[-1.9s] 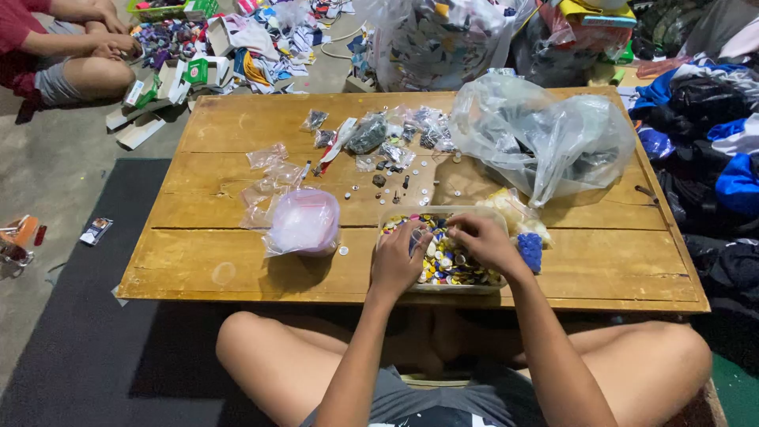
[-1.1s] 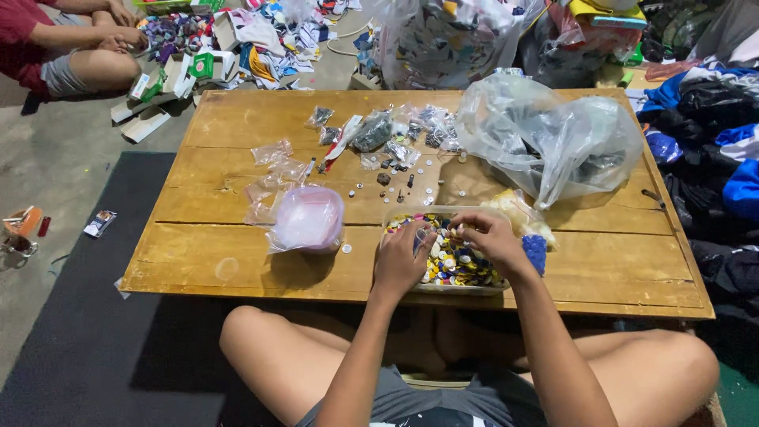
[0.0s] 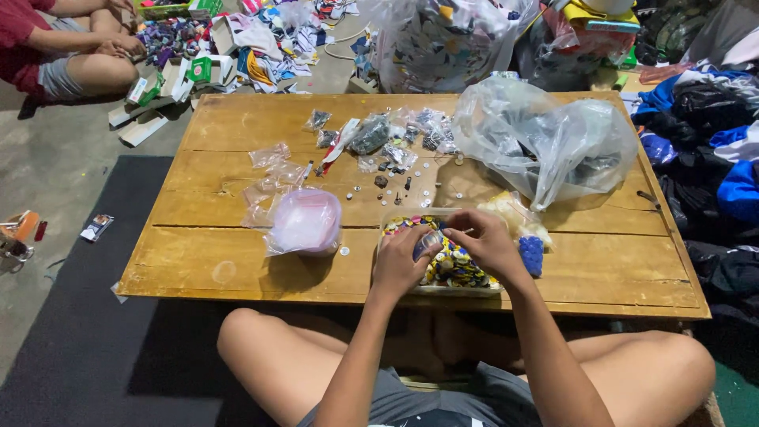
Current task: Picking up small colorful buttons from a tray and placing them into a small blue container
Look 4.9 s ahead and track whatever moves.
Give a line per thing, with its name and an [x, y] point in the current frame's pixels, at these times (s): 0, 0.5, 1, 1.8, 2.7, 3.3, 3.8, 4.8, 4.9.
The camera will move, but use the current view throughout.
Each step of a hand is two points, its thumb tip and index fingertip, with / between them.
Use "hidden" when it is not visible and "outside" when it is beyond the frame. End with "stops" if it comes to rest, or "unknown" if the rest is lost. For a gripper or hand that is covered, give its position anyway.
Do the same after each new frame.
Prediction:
small clear bag of blue buttons: [426, 243] [425, 245] [423, 247] [427, 241] [417, 240] [405, 233] [410, 233] [414, 236] [416, 239]
left hand: [440, 248]/[433, 231] [431, 255]/[434, 232] [434, 260]/[430, 223] [439, 254]/[433, 230] [436, 246]/[422, 223] [421, 228]/[414, 216] [425, 230]/[417, 224] [428, 232]/[421, 225] [430, 235]/[425, 224]
right hand: [446, 232]/[445, 218] [437, 234]/[431, 222] [440, 239]/[434, 233] [446, 236]/[442, 227] [468, 252]/[470, 234] [451, 241]/[442, 225] [460, 234]/[448, 226] [457, 233]/[450, 224] [456, 229]/[449, 218]

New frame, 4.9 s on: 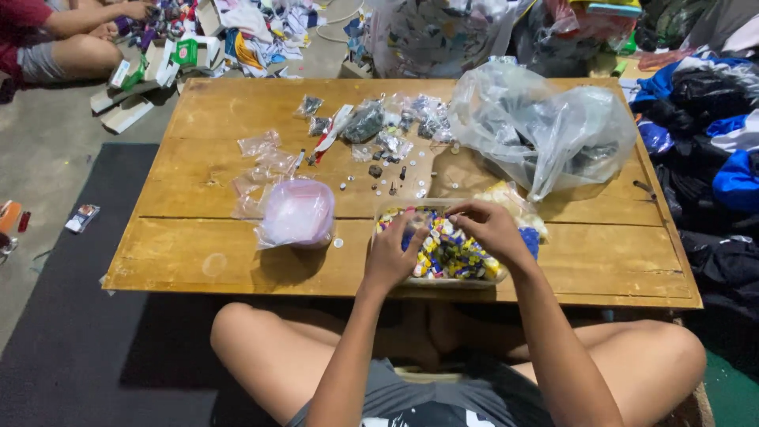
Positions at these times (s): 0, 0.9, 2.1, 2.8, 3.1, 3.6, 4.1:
left hand: [427, 228]/[421, 216] [421, 224]/[416, 214] [426, 228]/[418, 217] [436, 242]/[426, 224] [434, 245]/[425, 223] [434, 239]/[422, 221] [426, 251]/[429, 216]
right hand: [453, 221]/[446, 210] [437, 231]/[431, 223] [451, 225]/[445, 214] [442, 222]/[433, 209] [440, 219]/[432, 204] [470, 210]/[460, 201] [444, 227]/[433, 218]

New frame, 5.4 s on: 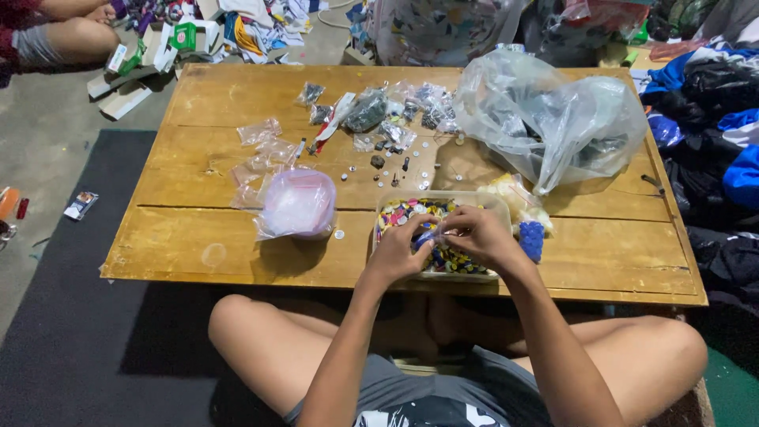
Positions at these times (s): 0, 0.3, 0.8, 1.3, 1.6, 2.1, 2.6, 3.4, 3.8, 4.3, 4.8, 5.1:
left hand: [430, 247]/[438, 221] [431, 248]/[440, 219] [437, 248]/[435, 219] [441, 242]/[432, 221] [439, 234]/[432, 217] [433, 225]/[427, 217] [434, 223]/[428, 207] [435, 225]/[427, 209] [435, 226]/[426, 209] [435, 228]/[426, 212] [444, 240]/[435, 218] [448, 244]/[441, 219]
right hand: [445, 239]/[435, 231] [442, 238]/[436, 232] [457, 215]/[456, 211] [463, 210]/[455, 197] [450, 225]/[457, 208] [447, 234]/[440, 219] [465, 206]/[458, 200] [466, 230]/[452, 204] [454, 222]/[450, 211] [468, 226]/[462, 236] [463, 218]/[455, 219] [453, 223]/[449, 228]

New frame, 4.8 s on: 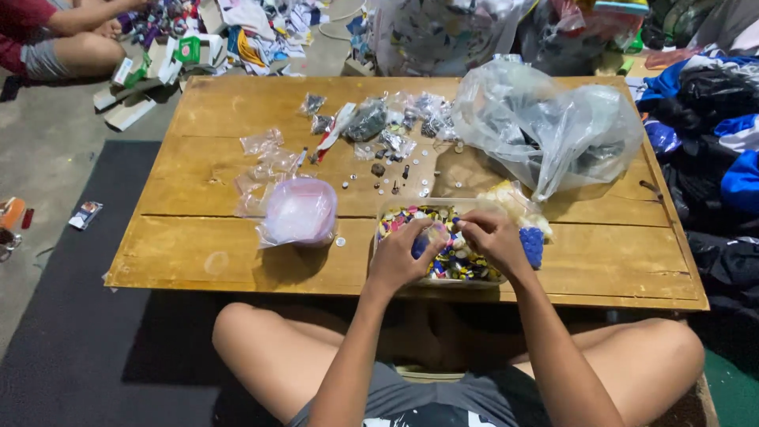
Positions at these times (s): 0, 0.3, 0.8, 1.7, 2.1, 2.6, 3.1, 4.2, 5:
right hand: [461, 224]/[453, 225] [452, 229]/[448, 233] [465, 222]/[455, 208] [444, 226]/[444, 207] [433, 236]/[435, 217] [446, 243]/[441, 225] [463, 212]/[454, 207] [452, 224]/[450, 213] [442, 232]/[436, 221]

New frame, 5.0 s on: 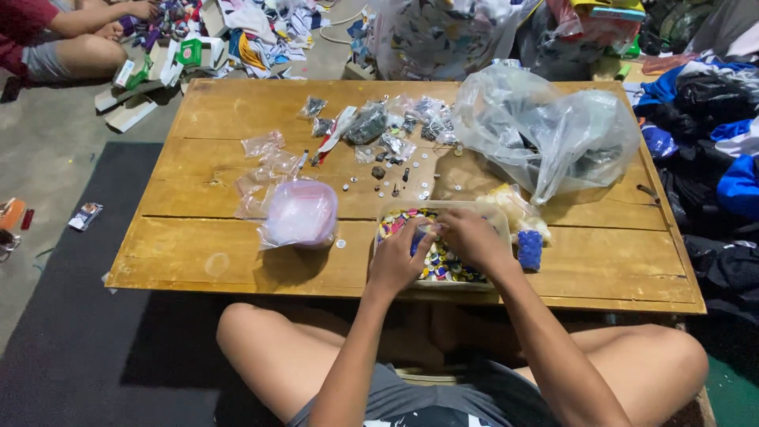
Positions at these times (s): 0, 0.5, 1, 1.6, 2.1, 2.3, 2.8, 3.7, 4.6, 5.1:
right hand: [442, 233]/[436, 222] [448, 229]/[444, 220] [461, 221]/[454, 211] [451, 222]/[449, 210] [452, 219]/[441, 211] [447, 225]/[440, 211] [463, 236]/[454, 227] [453, 215]/[450, 207] [455, 217]/[446, 208] [447, 255]/[445, 237]

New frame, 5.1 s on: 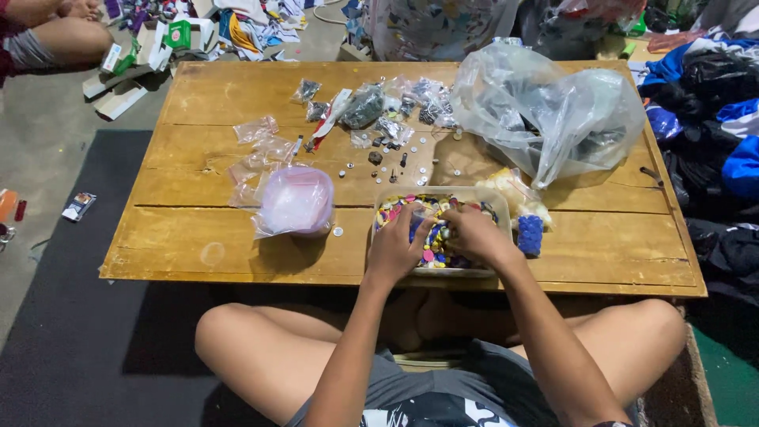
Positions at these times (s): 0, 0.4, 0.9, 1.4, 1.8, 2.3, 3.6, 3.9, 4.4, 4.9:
left hand: [432, 220]/[423, 208] [431, 221]/[424, 209] [431, 220]/[423, 208] [430, 220]/[422, 209] [430, 221]/[420, 208] [433, 222]/[421, 209] [436, 233]/[426, 209] [435, 229]/[424, 208] [432, 224]/[414, 195] [427, 226]/[417, 204]
right hand: [447, 243]/[446, 224] [446, 230]/[443, 213] [466, 230]/[452, 220] [459, 234]/[451, 225] [463, 217]/[455, 208] [472, 208]/[462, 204] [441, 208]/[429, 196] [437, 198]/[433, 187] [438, 241]/[440, 231] [458, 211]/[451, 203]

